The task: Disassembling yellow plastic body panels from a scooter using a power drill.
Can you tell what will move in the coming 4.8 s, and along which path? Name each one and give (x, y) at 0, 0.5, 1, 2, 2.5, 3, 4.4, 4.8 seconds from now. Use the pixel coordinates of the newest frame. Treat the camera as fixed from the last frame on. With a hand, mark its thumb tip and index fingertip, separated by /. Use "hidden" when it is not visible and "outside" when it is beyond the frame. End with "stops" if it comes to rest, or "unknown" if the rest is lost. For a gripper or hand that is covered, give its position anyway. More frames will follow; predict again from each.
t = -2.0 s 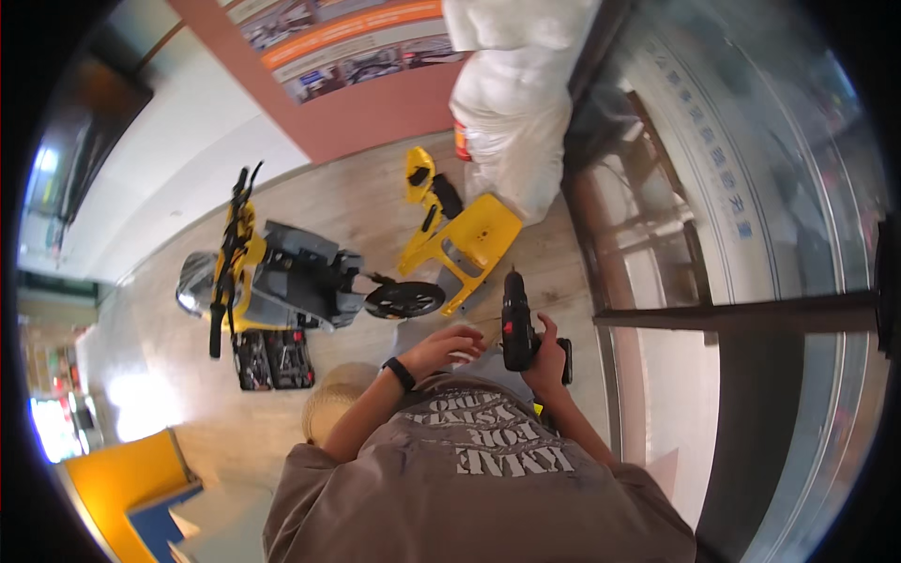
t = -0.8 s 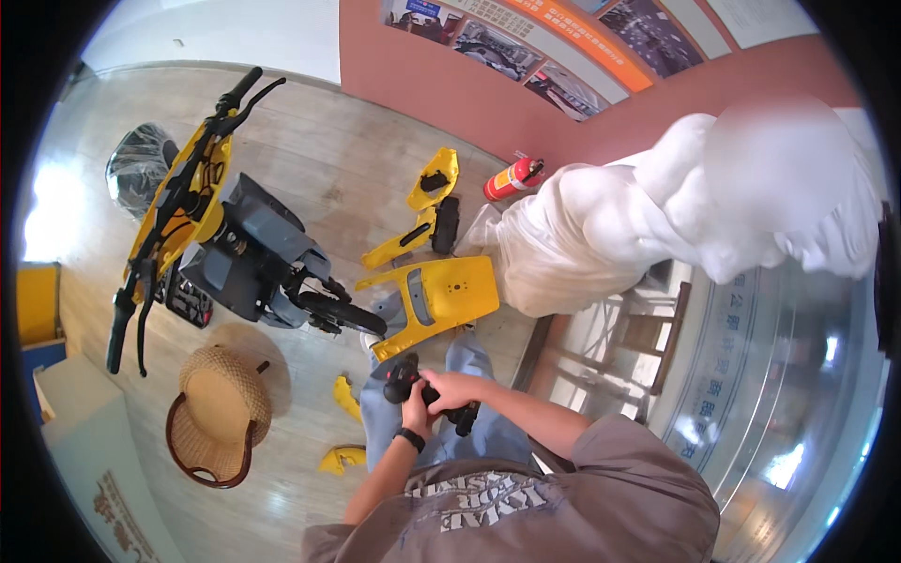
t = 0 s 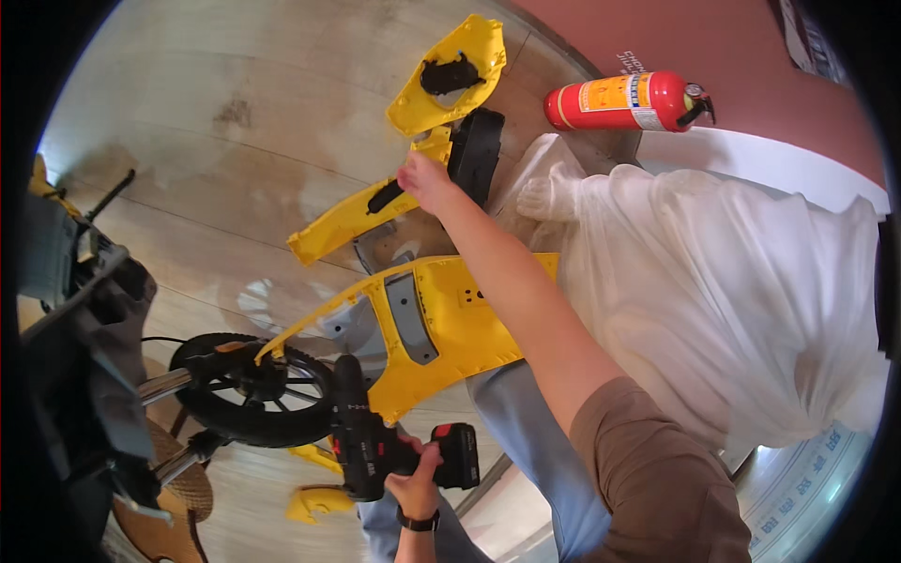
black cordless power drill: (360, 441) (340, 434) (346, 427) (361, 435) (363, 425) (366, 417) hidden outside
yellow cover panel with black instrument housing: (449, 76) (449, 76) (424, 97) (396, 122) (383, 115) (400, 99) outside outside
narrow black plastic strip: (386, 196) (386, 196) (387, 204) (373, 212) (403, 197) (465, 142) (528, 535) outside
left hand: (433, 447)/(413, 441) (411, 442)/(399, 442) (413, 449)/(395, 444) (412, 455)/(404, 460) (411, 443)/(405, 450) (408, 434)/(399, 432) unknown
right hand: (405, 151)/(402, 160) (398, 123)/(394, 132) (399, 147)/(404, 154) (404, 174)/(404, 184) (387, 162)/(388, 177) (442, 147)/(452, 156) (555, 496)/(554, 488) outside

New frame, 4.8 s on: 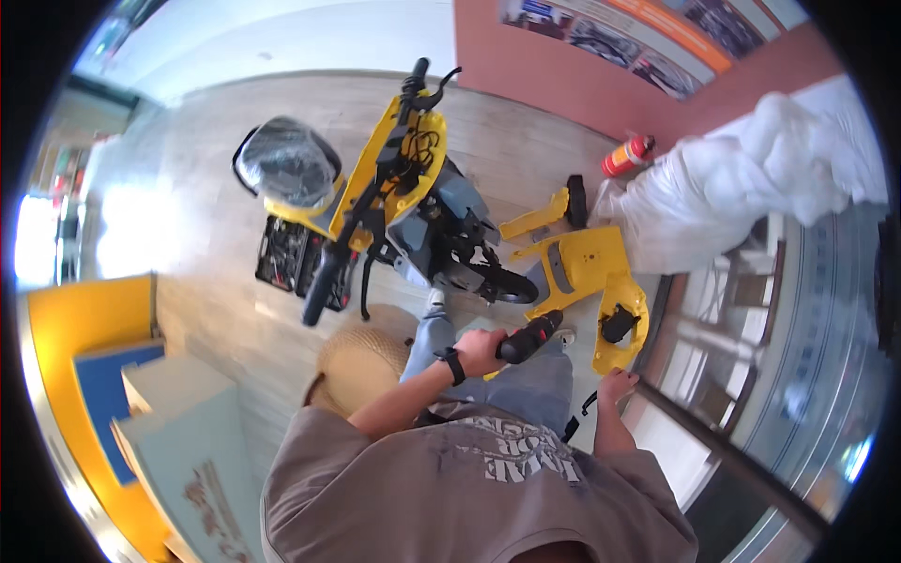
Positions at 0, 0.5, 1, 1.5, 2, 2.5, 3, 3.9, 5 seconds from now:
black cordless power drill: (528, 339) (458, 355) (435, 323) (433, 323) (483, 348) (521, 343) (508, 340) (519, 387) (530, 337)
yellow cover panel with black instrument housing: (619, 324) (544, 362) (522, 386) (508, 382) (511, 364) (505, 344) (496, 324) stops
narrow black plastic strip: (579, 417) (487, 421) (453, 428) (441, 415) (465, 408) (493, 385) (480, 364) (445, 433) hidden
left hand: (505, 360)/(504, 344) (431, 372)/(442, 352) (417, 345)/(410, 346) (418, 347)/(416, 344) (471, 359)/(470, 356) (500, 353)/(504, 351) (491, 353)/(490, 352) (498, 380)/(506, 375) (510, 349)/(510, 347)
right hand: (616, 372)/(618, 375) (526, 401)/(523, 405) (498, 417)/(494, 420) (479, 408)/(475, 410) (493, 392)/(493, 395) (486, 373)/(485, 376) (471, 351)/(474, 355) (463, 432)/(469, 429) (465, 384)/(473, 386)

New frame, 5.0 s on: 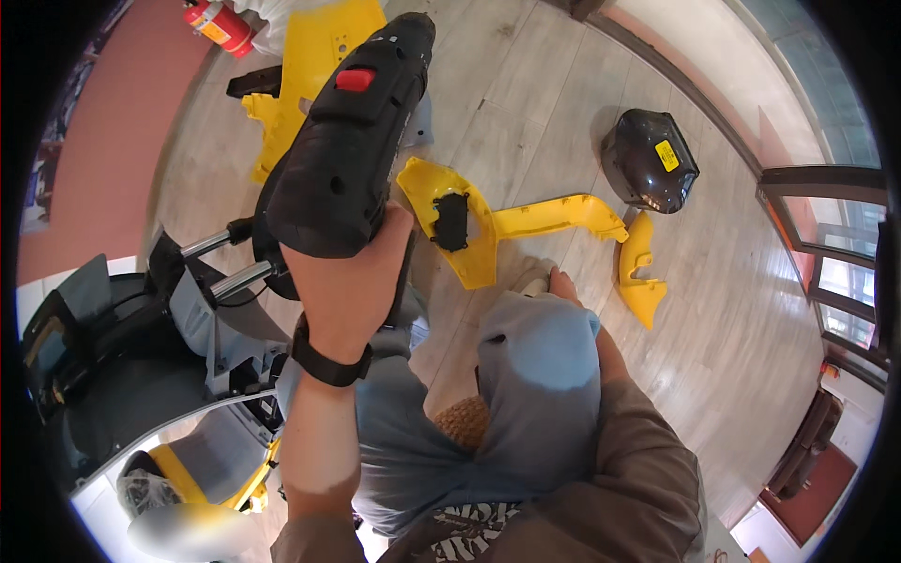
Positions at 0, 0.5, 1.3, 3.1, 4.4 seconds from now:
black cordless power drill: (349, 134) (331, 149) (351, 120) (308, 433) (325, 429)
yellow cover panel with black instrument housing: (450, 221) (449, 223) (487, 196) (465, 438) (456, 431)
left hand: (393, 203)/(385, 204) (365, 218)/(354, 211) (377, 201)/(358, 197) (340, 456)/(300, 451) (345, 445)/(314, 450)
right hand: (544, 287)/(551, 274) (488, 222)/(501, 213) (527, 181)/(527, 173) (512, 424)/(512, 402) (496, 435)/(454, 412)

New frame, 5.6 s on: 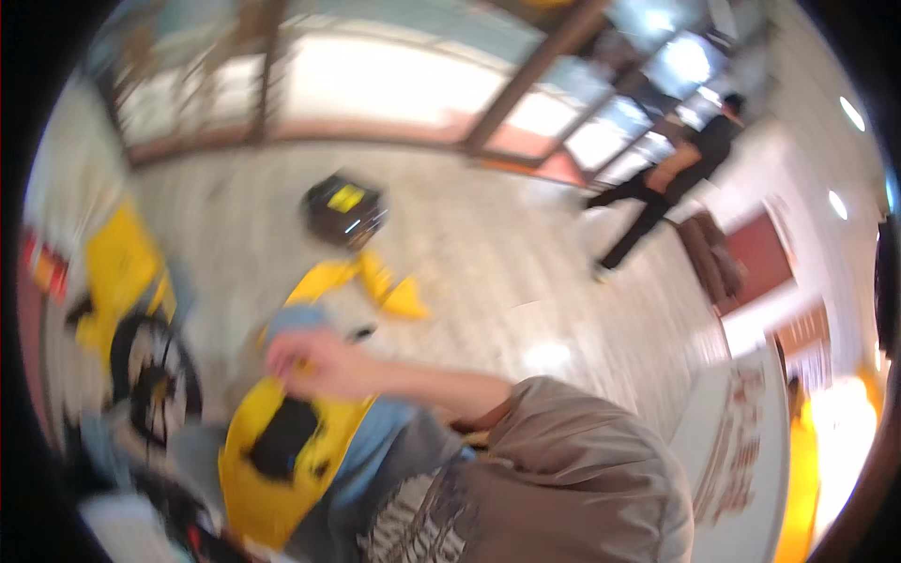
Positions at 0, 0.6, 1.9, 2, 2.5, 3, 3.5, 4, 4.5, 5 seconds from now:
black cordless power drill: (190, 528) (142, 456) (456, 328) (466, 320) (493, 314) (501, 317) (499, 321) (496, 320) (511, 315) (513, 356)
yellow cover panel with black instrument housing: (286, 441) (304, 414) (302, 414) (300, 412) (292, 415) (297, 420) (299, 420) (303, 417) (298, 427) (298, 427)
left hand: (227, 534)/(199, 535) (223, 510)/(169, 505) (292, 457)/(288, 440) (293, 457)/(292, 443) (308, 462)/(308, 453) (294, 453)/(288, 440) (323, 470)/(322, 462) (312, 452)/(316, 445) (345, 416)/(345, 399) (328, 443)/(316, 421)
right hand: (282, 382)/(276, 370) (292, 549)/(217, 468) (429, 383)/(440, 359) (439, 374)/(436, 348) (505, 331)/(460, 320) (518, 323)/(478, 316) (512, 328)/(474, 321) (504, 331)/(468, 324) (555, 347)/(485, 338) (534, 402)/(497, 375)

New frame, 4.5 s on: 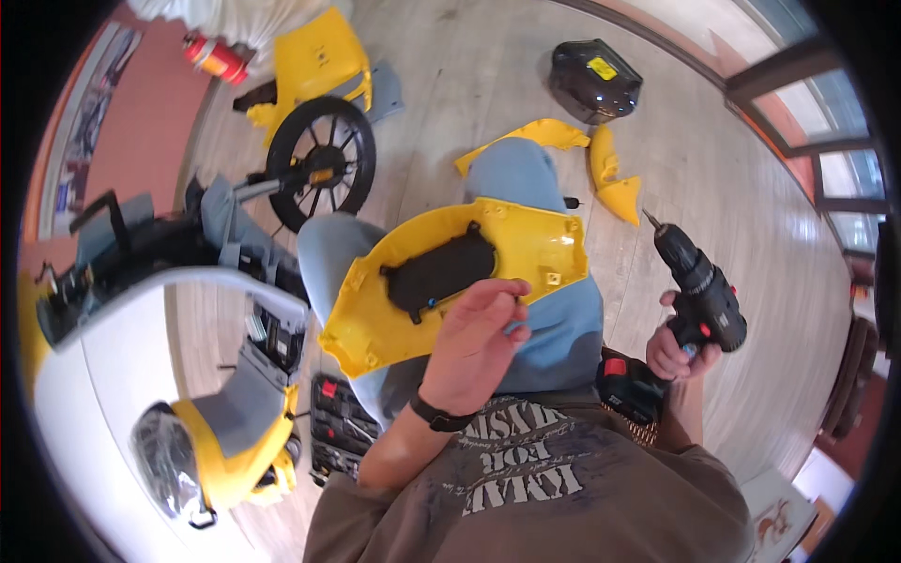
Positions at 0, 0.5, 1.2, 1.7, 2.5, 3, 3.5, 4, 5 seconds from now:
black cordless power drill: (701, 289) (678, 329) (629, 371) (623, 373) (624, 366) (660, 309) (631, 287) (624, 282) (604, 269)
small dark screw: hidden (479, 301) (497, 311) (490, 315) (490, 309) (520, 273) (501, 290) (502, 291) (489, 290)
left hand: (493, 296)/(503, 279) (460, 314)/(461, 286) (480, 328)/(468, 290) (474, 331)/(471, 306) (467, 327)/(484, 303) (482, 356)/(472, 341) (468, 349)/(447, 296) stops
right hand: (717, 351)/(665, 294) (664, 388)/(652, 336) (621, 419)/(621, 390) (616, 420)/(620, 391) (608, 412)/(614, 381) (667, 359)/(652, 331) (655, 340)/(641, 305) (652, 336)/(636, 300) (632, 327)/(631, 272)

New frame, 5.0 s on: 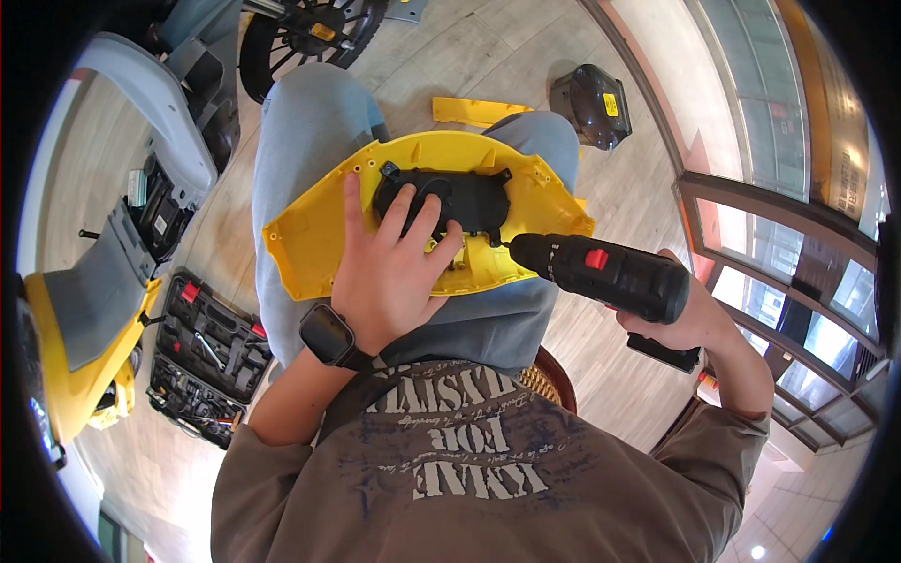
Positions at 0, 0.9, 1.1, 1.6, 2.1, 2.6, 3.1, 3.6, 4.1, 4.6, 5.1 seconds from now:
black cordless power drill: (602, 273) (598, 273) (598, 273) (596, 273) (624, 279) (633, 318) (633, 323) (608, 333) (573, 347) (570, 347) (562, 354)
small dark screw: hidden hidden hidden hidden hidden hidden hidden (466, 243) (490, 273) (482, 270) (477, 261)
right hand: (614, 331)/(623, 286) (610, 330)/(617, 287) (609, 330)/(616, 286) (610, 328)/(614, 284) (631, 333)/(625, 305) (618, 378)/(599, 328) (635, 381)/(595, 364) (606, 391)/(577, 344) (557, 388)/(547, 369) (562, 380)/(537, 352) (532, 397)/(547, 356)

